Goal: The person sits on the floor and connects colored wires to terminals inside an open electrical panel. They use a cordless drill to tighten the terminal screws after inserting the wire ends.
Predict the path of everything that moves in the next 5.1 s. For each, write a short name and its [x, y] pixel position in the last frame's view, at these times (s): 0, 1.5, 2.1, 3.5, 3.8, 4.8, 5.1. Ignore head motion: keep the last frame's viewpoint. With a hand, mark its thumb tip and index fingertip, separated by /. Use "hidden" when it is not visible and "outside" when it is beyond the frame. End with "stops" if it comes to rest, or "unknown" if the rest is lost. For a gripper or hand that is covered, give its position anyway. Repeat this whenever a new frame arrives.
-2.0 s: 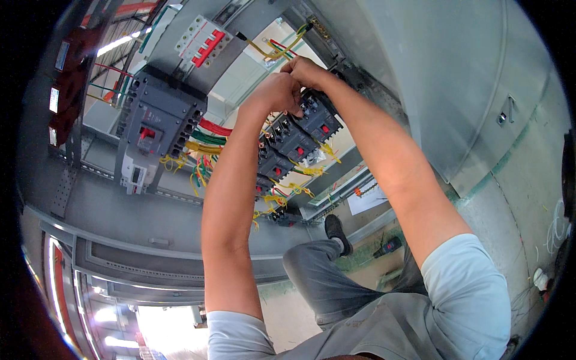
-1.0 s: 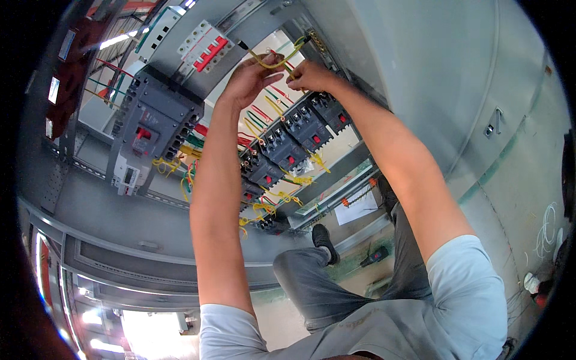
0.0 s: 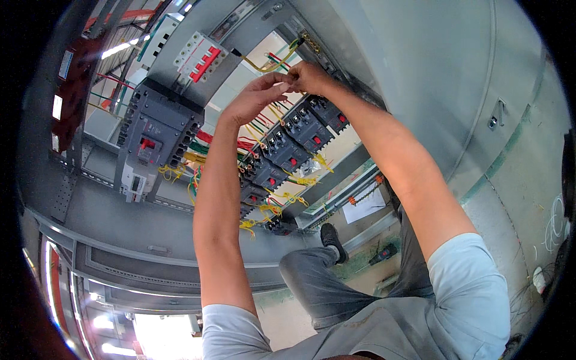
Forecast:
green wire with ring terminal: [280, 64] [280, 64] [280, 64] [285, 84] [288, 87] [297, 85] hidden
yellow wire with ring terminal: [288, 77] [302, 85] [306, 90] hidden hidden [299, 89] [293, 93]
left hand: [284, 85]/[291, 82] [298, 80]/[293, 77] [282, 74]/[282, 71] [300, 85]/[302, 79] [299, 87]/[303, 79] [290, 67]/[292, 71] [293, 74]/[294, 74]
right hand: [285, 90]/[288, 84] [308, 96]/[309, 88] [314, 105]/[315, 97] [299, 88]/[301, 82] [311, 95]/[313, 88] [316, 84]/[314, 80] [312, 76]/[311, 69]

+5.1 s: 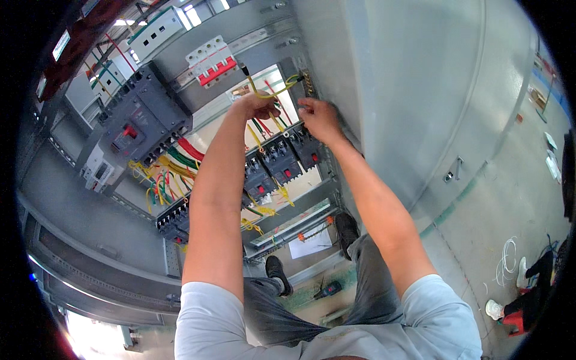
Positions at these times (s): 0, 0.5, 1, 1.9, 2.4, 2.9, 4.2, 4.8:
blue and black cordless drill: [330, 289] [330, 289] [330, 289] [330, 289] [330, 289] [330, 289] [329, 296] [314, 262]
red wire with ring terminal: [276, 98] [276, 98] [292, 105] [294, 111] [296, 116] hidden [283, 103] [283, 103]
left hand: [280, 106]/[280, 105] [286, 106]/[286, 103] [293, 117]/[295, 110] [292, 111]/[291, 110] [294, 112]/[295, 111] unknown
right hand: [300, 112]/[300, 106] [299, 113]/[298, 104] [286, 104]/[293, 100] [299, 122]/[302, 119] [302, 126]/[308, 121] [325, 222]/[325, 216] [335, 299]/[336, 292] [324, 273]/[326, 256]

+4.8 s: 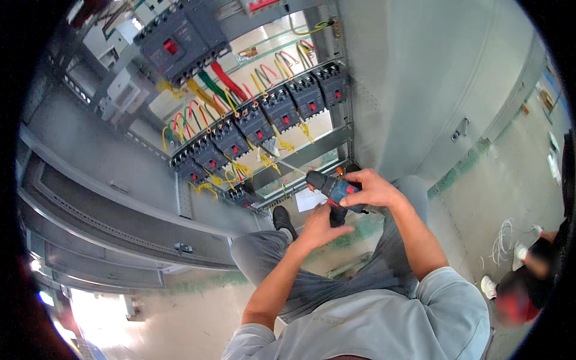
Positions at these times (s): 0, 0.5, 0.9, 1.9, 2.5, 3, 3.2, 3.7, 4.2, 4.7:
blue and black cordless drill: [337, 190] [389, 136] [382, 118] [378, 113] [379, 119] [379, 125] [380, 126] [380, 126] [384, 116] [380, 116]
red wire with ring terminal: [307, 45] [307, 45] [307, 45] [318, 56] [322, 58] [325, 61] stops
left hand: [346, 226]/[334, 206] [346, 156]/[342, 138] [299, 44]/[292, 38] [320, 57]/[313, 53] [322, 58]/[317, 56] [323, 60]/[318, 57] [325, 60]/[319, 57] stops
right hand: [345, 204]/[345, 189] [366, 145]/[366, 142] [363, 127]/[364, 127] [359, 128]/[365, 118] [358, 131]/[365, 120] [359, 139]/[366, 125] [359, 141]/[365, 128] [361, 140]/[368, 126] [365, 135]/[372, 121] [362, 134]/[367, 127]

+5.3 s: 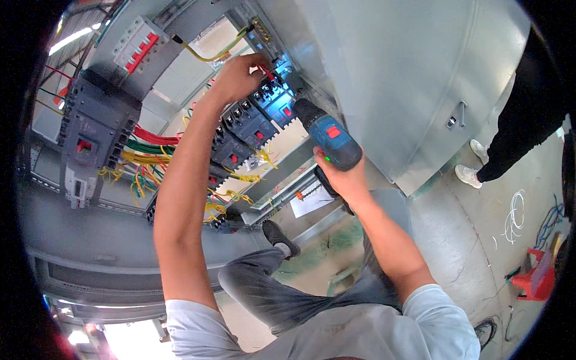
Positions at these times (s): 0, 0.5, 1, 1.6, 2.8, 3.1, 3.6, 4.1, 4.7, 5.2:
blue and black cordless drill: [330, 139] [341, 146] [327, 148] [322, 147] [330, 157] [329, 158] [312, 148] [323, 155] [333, 127] [337, 135]
green wire with ring terminal: hidden [244, 75] [243, 72] [259, 80] [253, 79] [257, 78] stops
left hand: [261, 71]/[264, 63] [235, 64]/[237, 61] [248, 77]/[243, 74] [256, 79]/[254, 73] [257, 83]/[253, 75] [259, 82]/[255, 75] [261, 82]/[256, 73] [259, 82]/[258, 72] [260, 81]/[259, 71] [261, 86]/[266, 76]
right hand: [315, 157]/[323, 140] [326, 161]/[332, 147] [313, 163]/[320, 149] [305, 160]/[318, 129] [315, 168]/[327, 135] [313, 168]/[324, 137] [314, 159]/[322, 119] [316, 164]/[321, 148] [331, 150]/[339, 130] [323, 156]/[327, 145]

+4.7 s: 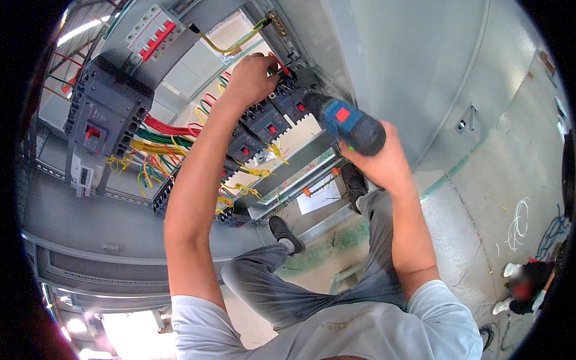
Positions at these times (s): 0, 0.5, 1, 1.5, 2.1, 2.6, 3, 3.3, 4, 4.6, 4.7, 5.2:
blue and black cordless drill: [347, 124] [351, 132] [336, 155] [333, 137] [337, 123] [338, 149] [340, 149] [339, 150] [331, 152] [335, 146] [335, 147] [343, 140]
left hand: [275, 76]/[274, 66] [276, 80]/[281, 71] [276, 79]/[276, 69] [276, 78]/[273, 69] [277, 78]/[274, 69] [278, 81]/[271, 73] [280, 76]/[267, 69] [279, 77]/[263, 72] [284, 73]/[268, 65] [284, 73]/[268, 64] [283, 73]/[268, 64] [276, 74]/[272, 69]
right hand: [344, 147]/[353, 127] [336, 152]/[340, 142] [321, 171]/[330, 155] [336, 150]/[339, 123] [333, 146]/[339, 130] [326, 163]/[334, 149] [328, 163]/[335, 151] [328, 164]/[334, 152] [327, 165]/[334, 139] [329, 162]/[334, 141] [329, 162]/[334, 142] [334, 161]/[340, 142]

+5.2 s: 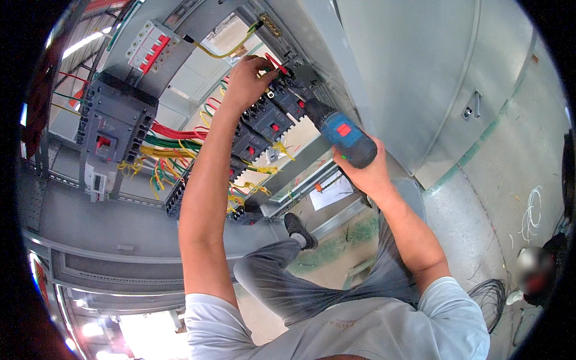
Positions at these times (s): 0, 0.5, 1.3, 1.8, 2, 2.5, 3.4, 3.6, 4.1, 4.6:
blue and black cordless drill: [344, 134] [337, 139] [328, 133] [334, 148] [326, 145] [321, 144] [326, 150] stops
yellow wire with ring terminal: [267, 90] [267, 90] [262, 81] [259, 76] [259, 77] [253, 78] [255, 78] [257, 79] stops
left hand: [274, 74]/[271, 69] [276, 73]/[270, 65] [274, 73]/[265, 61] [267, 89]/[256, 59] [265, 88]/[253, 60] [258, 82]/[252, 73] [264, 80]/[250, 73] [266, 84]/[254, 77] stops
right hand: [336, 155]/[341, 136] [331, 153]/[335, 135] [321, 153]/[327, 133] [329, 164]/[332, 140] [322, 159]/[326, 136] [313, 159]/[325, 117] [317, 162]/[328, 127] [318, 166]/[330, 129] [319, 166]/[330, 129] [321, 164]/[328, 134]

